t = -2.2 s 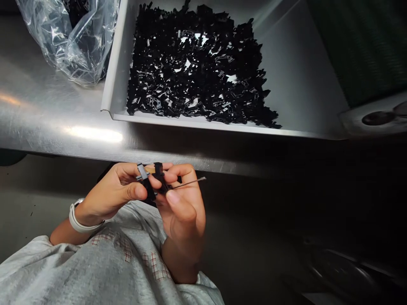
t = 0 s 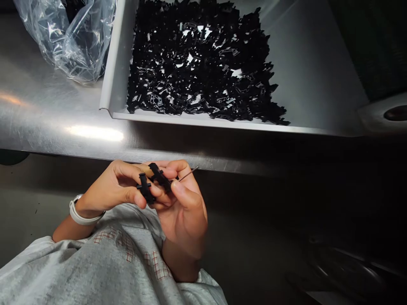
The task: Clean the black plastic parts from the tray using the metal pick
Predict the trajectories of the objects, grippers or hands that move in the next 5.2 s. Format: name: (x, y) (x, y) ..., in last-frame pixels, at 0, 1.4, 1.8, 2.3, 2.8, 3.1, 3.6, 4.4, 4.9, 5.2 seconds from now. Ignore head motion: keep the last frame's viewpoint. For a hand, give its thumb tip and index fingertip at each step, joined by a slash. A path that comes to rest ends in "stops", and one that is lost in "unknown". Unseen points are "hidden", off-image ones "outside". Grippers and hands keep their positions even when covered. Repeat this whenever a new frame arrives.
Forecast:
thin metal pick: (186, 175) (182, 192) (190, 194) (197, 221) (204, 208) (205, 196) (206, 195) (216, 195) (218, 186) (220, 184)
pair of black plastic clips: (153, 182) (149, 171) (149, 170) (149, 168) (149, 170) (151, 178) (152, 182) (159, 182) (164, 176) (169, 181)
left hand: (145, 199)/(156, 196) (143, 167)/(156, 171) (143, 167)/(154, 172) (141, 165)/(151, 169) (145, 171)/(153, 175) (148, 186)/(157, 189) (166, 207)/(161, 194) (162, 205)/(161, 197) (169, 197)/(167, 192) (175, 202)/(171, 196)
right hand: (172, 177)/(167, 176) (150, 183)/(166, 161) (149, 179)/(162, 175) (145, 189)/(160, 178) (148, 187)/(153, 190) (172, 179)/(170, 185) (162, 183)/(160, 172) (173, 172)/(165, 174) (172, 167)/(174, 176) (177, 162)/(179, 178)

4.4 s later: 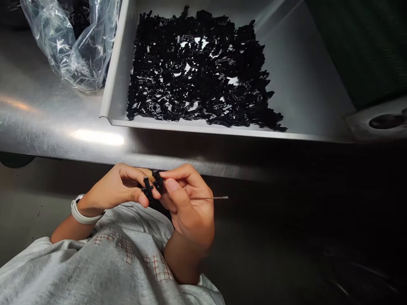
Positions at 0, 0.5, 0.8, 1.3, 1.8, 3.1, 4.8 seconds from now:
thin metal pick: (206, 198) (209, 189) (212, 188) (211, 182) (210, 175) (204, 174) (193, 180)
pair of black plastic clips: (153, 185) (159, 180) (164, 185) (167, 183) (59, 25) hidden hidden
pile of black plastic parts: (198, 72) (198, 72) (198, 72) (198, 72) (198, 72) (194, 75) (204, 62)
left hand: (155, 207)/(156, 200) (161, 199)/(162, 195) (168, 204)/(165, 199) (172, 208)/(169, 201) (70, 56)/(76, 34) (211, 89)/(226, 80) (202, 83)/(205, 92)
right hand: (166, 176)/(159, 178) (166, 171)/(169, 179) (171, 166)/(174, 182) (179, 164)/(169, 171) (184, 156)/(172, 165) (180, 155)/(169, 170) (170, 164)/(160, 174)

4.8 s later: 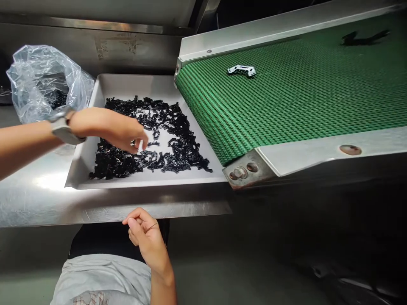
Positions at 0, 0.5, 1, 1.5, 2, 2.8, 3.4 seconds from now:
thin metal pick: (150, 228) (162, 224) (158, 220) (160, 221) (162, 220) stops
pile of black plastic parts: (145, 138) (140, 138) (134, 140) (138, 134) (132, 135) (129, 137) (129, 141)
left hand: (147, 149)/(152, 153) (192, 168)/(193, 166) (178, 143)/(176, 147) (159, 158)/(154, 162) (192, 138)/(192, 129) (165, 147)/(167, 141) (177, 121)/(178, 114)
right hand: (129, 216)/(125, 226) (139, 212)/(135, 223) (136, 209)/(132, 220) (137, 213)/(131, 224) (140, 214)/(136, 225) (141, 215)/(137, 225) (143, 215)/(140, 225)

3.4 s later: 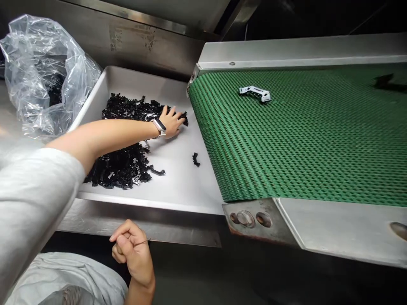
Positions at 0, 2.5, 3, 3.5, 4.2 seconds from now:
thin metal pick: (140, 243) hidden hidden hidden (97, 292)
pile of black plastic parts: (126, 140) (94, 138) stops
right hand: (118, 234)/(114, 241) (118, 178)/(116, 177) (124, 171)/(126, 172) (123, 156)/(128, 157) (81, 229)/(55, 239)

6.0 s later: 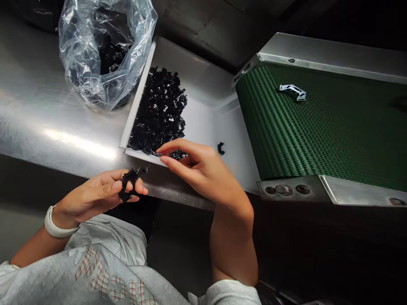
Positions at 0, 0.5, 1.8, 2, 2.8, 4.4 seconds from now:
thin metal pick: (155, 155) (154, 140) hidden hidden (212, 162) (202, 215)
handful of curved black plastic parts: (130, 182) (117, 177) (129, 178) (126, 173) (123, 166) (140, 184)
left hand: (126, 181)/(137, 189) (105, 181)/(114, 191) (117, 173)/(124, 183) (109, 173)/(114, 181) (104, 167)/(110, 172) (134, 178)/(138, 186)
right hand: (159, 157)/(156, 157) (152, 148)/(154, 151) (154, 165)/(154, 171) (168, 151)/(168, 152) (174, 161)/(177, 157) (167, 199)/(161, 190)

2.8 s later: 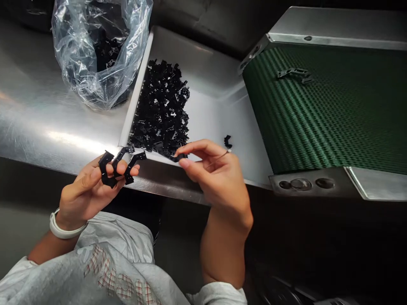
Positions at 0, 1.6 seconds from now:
thin metal pick: (218, 158) (206, 218)
handful of curved black plastic parts: (121, 166) (140, 184)
left hand: (101, 168)/(108, 173) (133, 178)/(138, 186)
right hand: (176, 157)/(179, 153) (168, 199)/(160, 191)

